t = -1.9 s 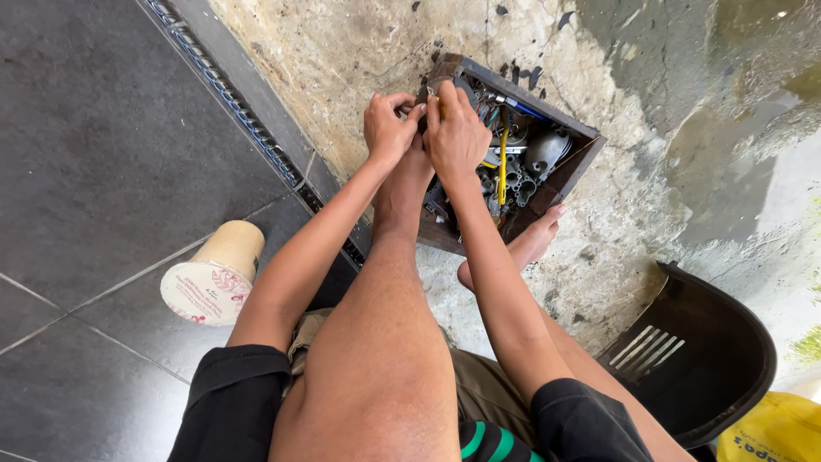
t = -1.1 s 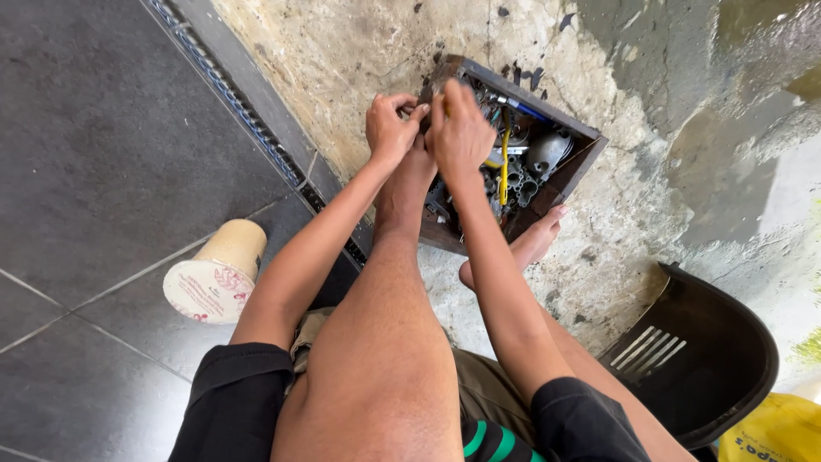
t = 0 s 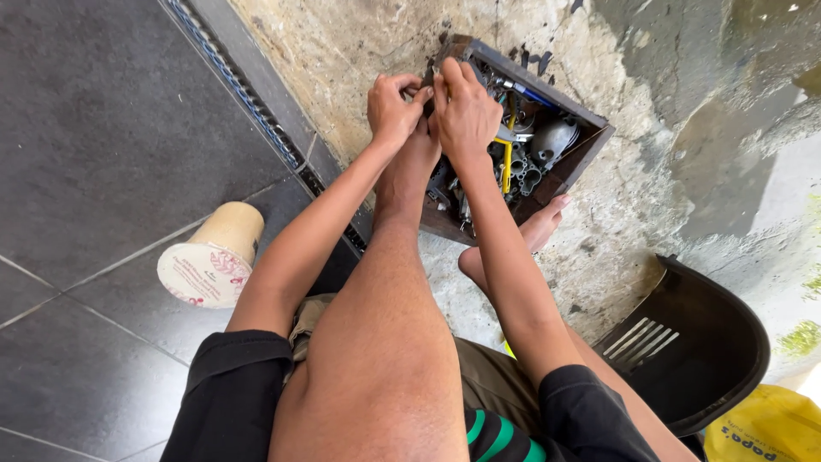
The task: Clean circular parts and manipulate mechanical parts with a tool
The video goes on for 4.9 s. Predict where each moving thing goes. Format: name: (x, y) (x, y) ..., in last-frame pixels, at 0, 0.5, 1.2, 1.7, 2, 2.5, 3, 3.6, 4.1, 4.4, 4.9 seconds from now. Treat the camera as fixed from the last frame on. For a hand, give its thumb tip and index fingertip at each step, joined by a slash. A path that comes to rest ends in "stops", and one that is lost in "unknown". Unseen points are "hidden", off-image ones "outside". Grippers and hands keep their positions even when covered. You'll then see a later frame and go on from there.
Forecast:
yellow utility knife: (449, 90) (451, 85) (477, 74) (497, 116) (515, 96) (510, 80) (513, 82) (507, 83) (473, 99) (469, 99) (466, 92)
left hand: (429, 87)/(426, 91) (431, 89)/(424, 93) (432, 87)/(423, 83) (432, 89)/(427, 88) (429, 80)/(427, 84) (431, 89)/(429, 90) (435, 93)/(431, 88) (439, 89)/(434, 86) (438, 86)/(436, 88) (440, 84)/(437, 92) (439, 72)/(436, 84)
right hand: (439, 73)/(449, 90) (442, 69)/(455, 87) (462, 53)/(473, 73) (482, 101)/(494, 92) (493, 84)/(502, 77) (489, 75)/(499, 65) (489, 76)/(499, 66) (491, 75)/(499, 69) (464, 94)/(470, 86) (457, 92)/(464, 90) (456, 82)/(463, 89)

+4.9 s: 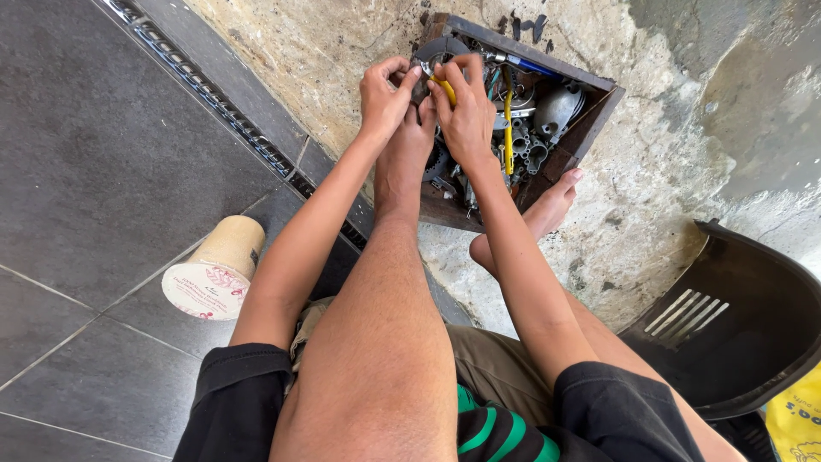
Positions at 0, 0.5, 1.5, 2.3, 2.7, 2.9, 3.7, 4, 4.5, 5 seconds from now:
yellow utility knife: (444, 87) (449, 85) (456, 68) (470, 90) (445, 91) (448, 84) (453, 71) (462, 65) (451, 87) (454, 78)
right hand: (432, 79)/(440, 85) (430, 70)/(440, 80) (439, 55)/(449, 60) (462, 97)/(476, 69) (447, 112)/(450, 90) (449, 104)/(452, 98) (451, 83)/(455, 85) (461, 75)/(471, 86) (449, 102)/(456, 101) (451, 92)/(454, 93)

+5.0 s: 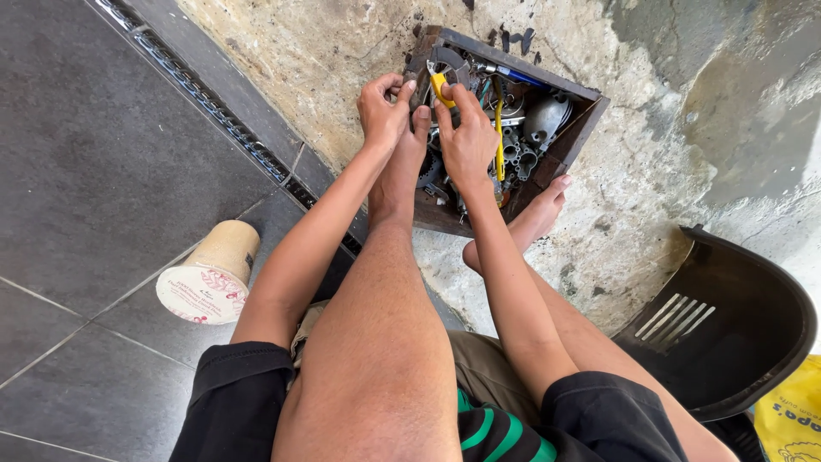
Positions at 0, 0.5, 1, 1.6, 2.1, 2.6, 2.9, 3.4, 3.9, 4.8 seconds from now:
yellow utility knife: (441, 87) (452, 75) (432, 101) (442, 83) (427, 99) (441, 88) (431, 95) (434, 86) (425, 98) (427, 90)
right hand: (439, 101)/(442, 102) (448, 88)/(454, 89) (431, 113)/(437, 113) (437, 93)/(443, 97) (424, 110)/(433, 113) (436, 98)/(445, 103) (428, 104)/(438, 106) (430, 97)/(442, 102) (422, 107)/(432, 111) (425, 98)/(436, 103)

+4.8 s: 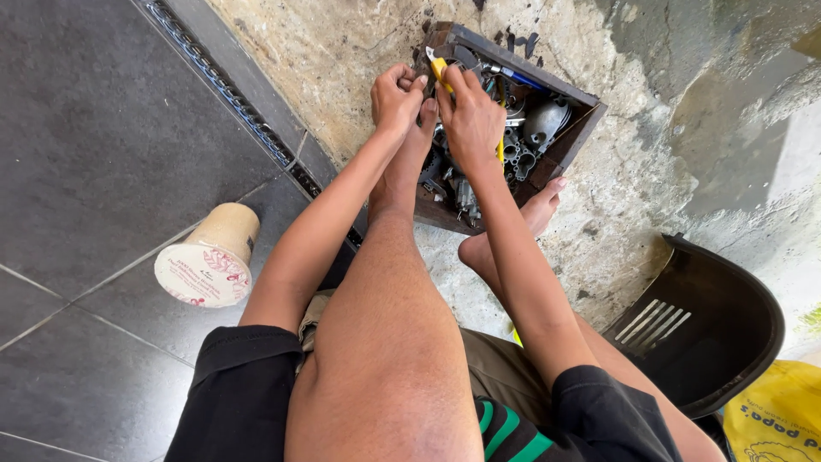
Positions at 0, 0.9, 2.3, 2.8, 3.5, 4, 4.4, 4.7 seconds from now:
yellow utility knife: (441, 73) (439, 88) (444, 97) (453, 89) (443, 92) (444, 88) (447, 85) (450, 82)
right hand: (439, 82)/(449, 87) (436, 99)/(446, 103) (438, 108)/(448, 109) (443, 99)/(453, 103) (440, 101)/(450, 109) (440, 96)/(451, 106) (441, 91)/(453, 100) (443, 86)/(452, 98)

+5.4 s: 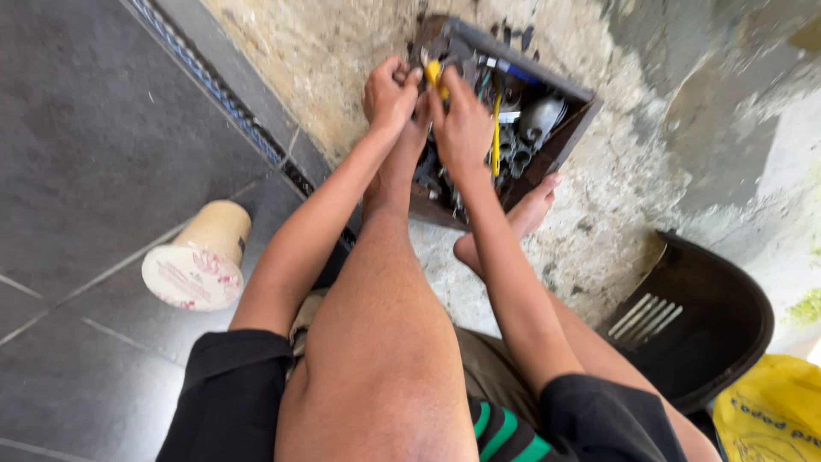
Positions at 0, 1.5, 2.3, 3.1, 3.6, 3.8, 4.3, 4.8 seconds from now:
dark flat metal ring: (445, 71) (443, 71) (439, 69) (436, 75) (436, 66) (435, 63) (438, 58) (440, 52)
yellow utility knife: (435, 76) (452, 67) (452, 68) (462, 55) (453, 69) (450, 71) (440, 66) (437, 63)
left hand: (416, 70)/(405, 85) (417, 75)/(407, 87) (412, 71)/(401, 86) (407, 77)/(399, 86) (408, 70)/(403, 73) (408, 67)/(401, 78) (412, 73)/(406, 78) (411, 57)/(407, 60)
right hand: (429, 84)/(439, 92) (445, 75)/(457, 85) (445, 76)/(455, 86) (454, 62)/(473, 68) (447, 80)/(460, 80) (444, 79)/(458, 86) (436, 75)/(449, 79) (434, 74)/(446, 76)

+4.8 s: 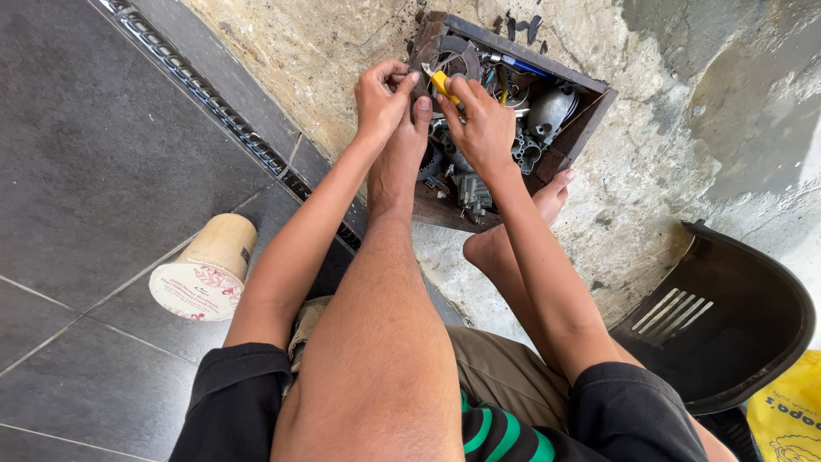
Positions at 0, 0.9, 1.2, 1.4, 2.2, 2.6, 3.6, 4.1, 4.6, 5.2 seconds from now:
yellow utility knife: (443, 85) (439, 86) (437, 86) (436, 84) (455, 79) (449, 86) (452, 72) (433, 82) (440, 68) (432, 85)
right hand: (440, 95)/(452, 97) (432, 92)/(446, 99) (430, 90)/(446, 103) (431, 92)/(444, 101) (447, 84)/(454, 96) (450, 82)/(455, 95) (448, 79)/(457, 67) (428, 94)/(443, 99) (436, 77)/(450, 77) (429, 96)/(440, 92)

